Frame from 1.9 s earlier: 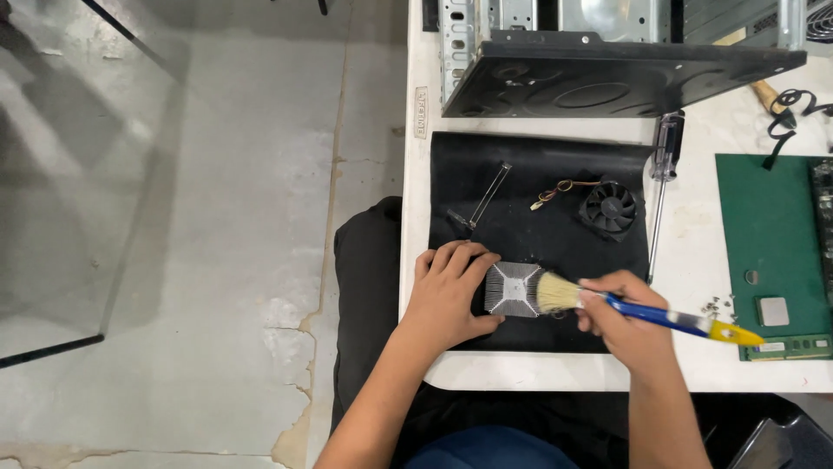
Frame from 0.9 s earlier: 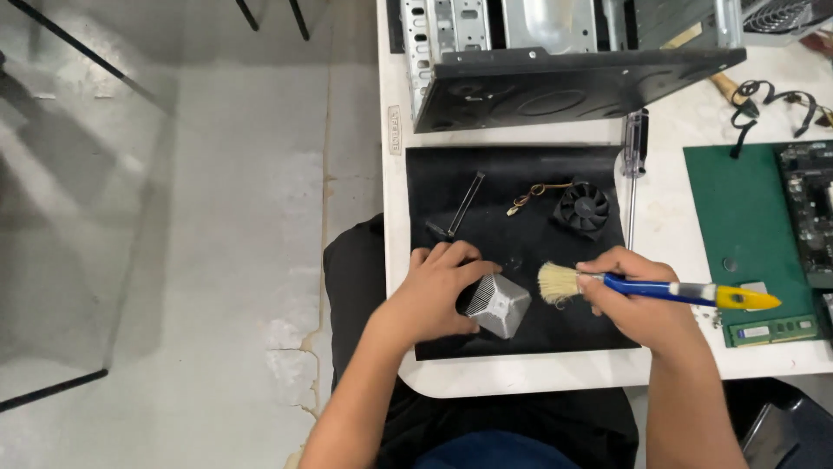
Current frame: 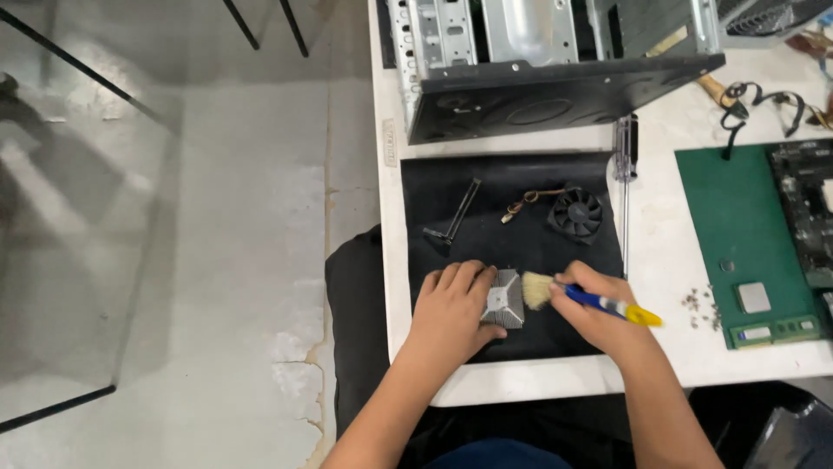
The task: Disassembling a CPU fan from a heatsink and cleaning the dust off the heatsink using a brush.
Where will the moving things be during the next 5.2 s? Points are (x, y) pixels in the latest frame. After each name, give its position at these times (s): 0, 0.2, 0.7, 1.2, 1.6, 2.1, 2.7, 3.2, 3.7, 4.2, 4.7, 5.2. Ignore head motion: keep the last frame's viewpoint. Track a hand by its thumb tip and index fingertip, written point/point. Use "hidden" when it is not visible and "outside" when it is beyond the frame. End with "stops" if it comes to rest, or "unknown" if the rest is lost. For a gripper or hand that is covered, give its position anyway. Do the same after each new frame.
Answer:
square finned aluminum heatsink: (500, 298) (500, 297) (506, 305) (459, 287) (513, 300) (559, 289) (507, 242) (513, 301) stops
paintbrush with blue and yellow handle: (588, 300) (586, 302) (652, 304) (676, 307) (659, 306) (742, 333) (754, 333) (601, 297) (591, 306) (590, 302) (596, 306) (599, 304)
left hand: (498, 336)/(492, 272) (497, 336)/(493, 273) (502, 335)/(498, 268) (472, 331)/(452, 255) (515, 335)/(510, 265) (558, 323)/(556, 256) (525, 283)/(496, 209) (508, 337)/(508, 270) stops
right hand: (551, 293)/(557, 288) (547, 292)/(552, 290) (594, 284)/(595, 280) (616, 289)/(625, 292) (603, 288)/(610, 292) (686, 303)/(700, 311) (699, 302)/(714, 312) (560, 296)/(565, 292) (548, 297)/(555, 292) (549, 299)/(563, 303) (556, 299)/(567, 305) (558, 297)/(563, 292)

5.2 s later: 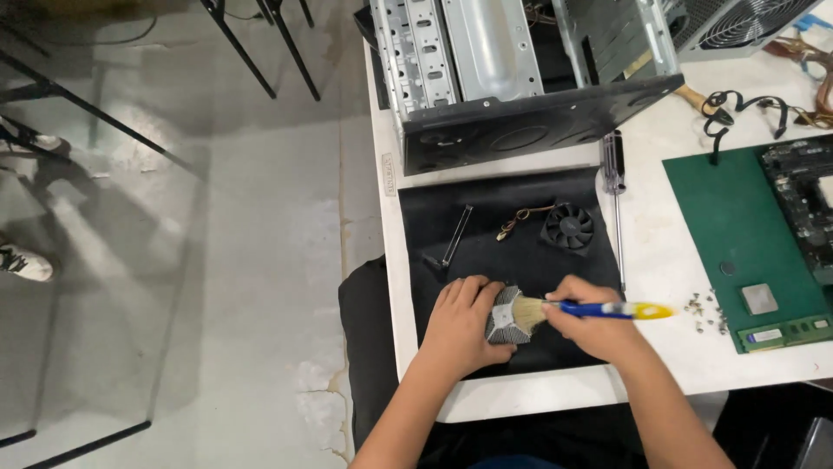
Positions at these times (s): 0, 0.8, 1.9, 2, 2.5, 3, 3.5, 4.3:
square finned aluminum heatsink: (508, 317) (507, 314) (509, 309) (507, 313) (504, 327) (497, 311) stops
paintbrush with blue and yellow handle: (590, 310) (589, 315) (608, 307) (590, 315) (655, 310) (580, 298) (571, 305) (588, 305)
left hand: (505, 348)/(499, 284) (507, 349)/(501, 285) (511, 350)/(500, 282) (518, 356)/(496, 279) (478, 336)/(514, 292) (491, 345)/(480, 288) stops
right hand: (550, 306)/(555, 301) (551, 309)/(556, 307) (550, 303)/(555, 295) (550, 310)/(555, 308) (595, 294)/(604, 298) (540, 301)/(542, 297) (531, 306)/(536, 300) (538, 310)/(535, 292)

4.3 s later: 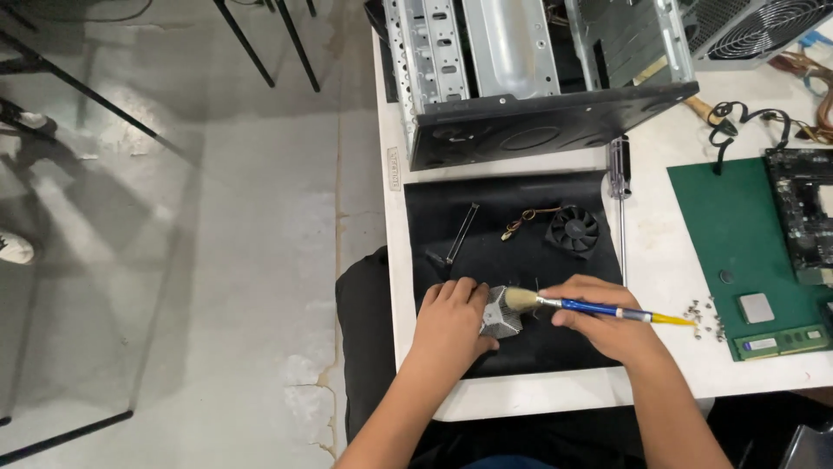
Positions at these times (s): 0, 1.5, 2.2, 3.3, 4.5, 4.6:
paintbrush with blue and yellow handle: (595, 309) (591, 302) (573, 304) (590, 304) (579, 308) (590, 301)
right hand: (544, 313)/(540, 295) (546, 299)/(551, 301) (541, 304)/(548, 307) (553, 298)/(559, 301) (548, 302)/(552, 303) (549, 301)/(551, 302)

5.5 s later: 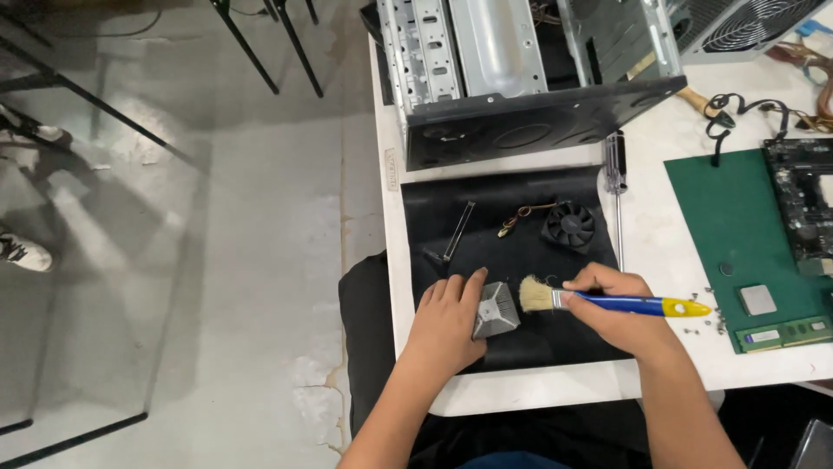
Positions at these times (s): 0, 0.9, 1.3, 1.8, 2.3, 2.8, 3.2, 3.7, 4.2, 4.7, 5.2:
paintbrush with blue and yellow handle: (613, 302) (587, 317) (562, 313) (568, 318) (568, 313) (567, 322) (559, 310) (569, 311) (576, 307) (612, 317) (613, 327)
left hand: (478, 346)/(478, 274) (473, 351)/(471, 283) (472, 351)/(469, 283) (476, 353)/(468, 284) (472, 349)/(469, 282) (472, 348)/(469, 282) (473, 349)/(469, 283) (473, 349)/(470, 282) (472, 351)/(469, 283) (518, 339)/(449, 309) (477, 350)/(501, 282)
right hand: (566, 296)/(568, 296) (543, 305)/(549, 310) (531, 312)/(542, 315) (534, 317)/(538, 315) (528, 311)/(530, 311) (529, 316)/(530, 315) (523, 310)/(527, 313) (527, 307)/(528, 308) (534, 304)/(535, 307) (566, 306)/(567, 308) (572, 316)/(568, 314)

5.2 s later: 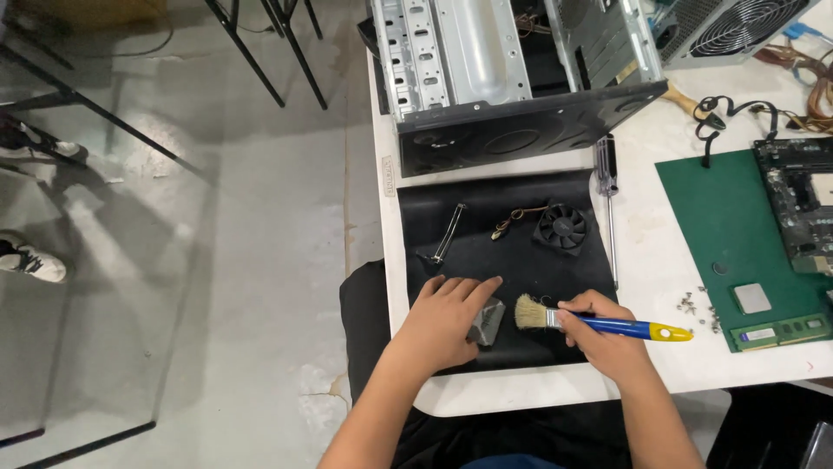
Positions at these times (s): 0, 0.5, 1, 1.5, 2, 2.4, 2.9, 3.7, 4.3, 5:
paintbrush with blue and yellow handle: (601, 323) (595, 316) (553, 319) (559, 304) (572, 322) (567, 312) (565, 307) (568, 308) (574, 311) (587, 304)
left hand: (469, 347)/(492, 281) (494, 355)/(474, 273) (486, 351)/(477, 283) stops
right hand: (562, 313)/(558, 311) (552, 310)/(551, 308) (529, 305)/(541, 309) (534, 304)/(540, 305) (546, 328)/(529, 315) (529, 310)/(530, 303) (533, 309)/(538, 305) (535, 309)/(540, 307) stops

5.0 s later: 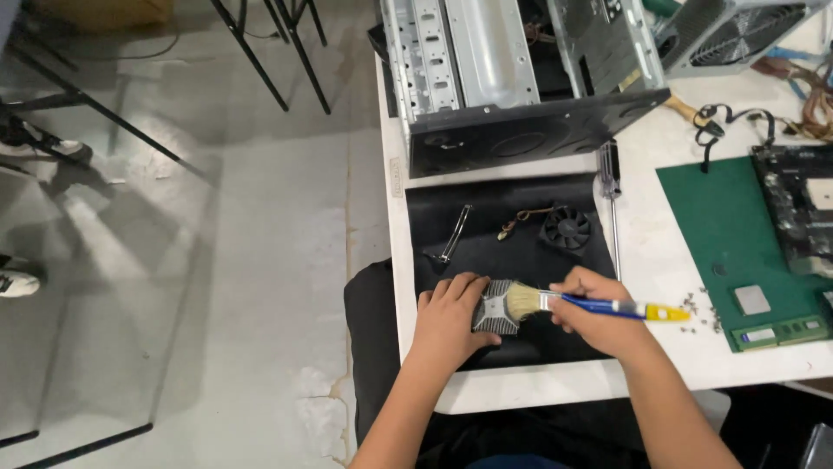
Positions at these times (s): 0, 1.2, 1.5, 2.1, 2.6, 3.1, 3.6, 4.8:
paintbrush with blue and yellow handle: (596, 305) (571, 312) (583, 314) (586, 306) (580, 315) (576, 314) (590, 305) (593, 315)
left hand: (494, 347)/(487, 285) (492, 348)/(486, 285) (491, 347)/(485, 286) (493, 347)/(485, 285) (493, 345)/(485, 284) (493, 346)/(486, 285) (501, 346)/(489, 277) (512, 358)/(488, 272)
right hand: (549, 305)/(554, 302) (543, 307)/(552, 307) (549, 310)/(556, 311) (544, 309)/(551, 305) (550, 307)/(554, 311) (543, 313)/(546, 314) (558, 298)/(563, 297) (554, 302)/(571, 308)

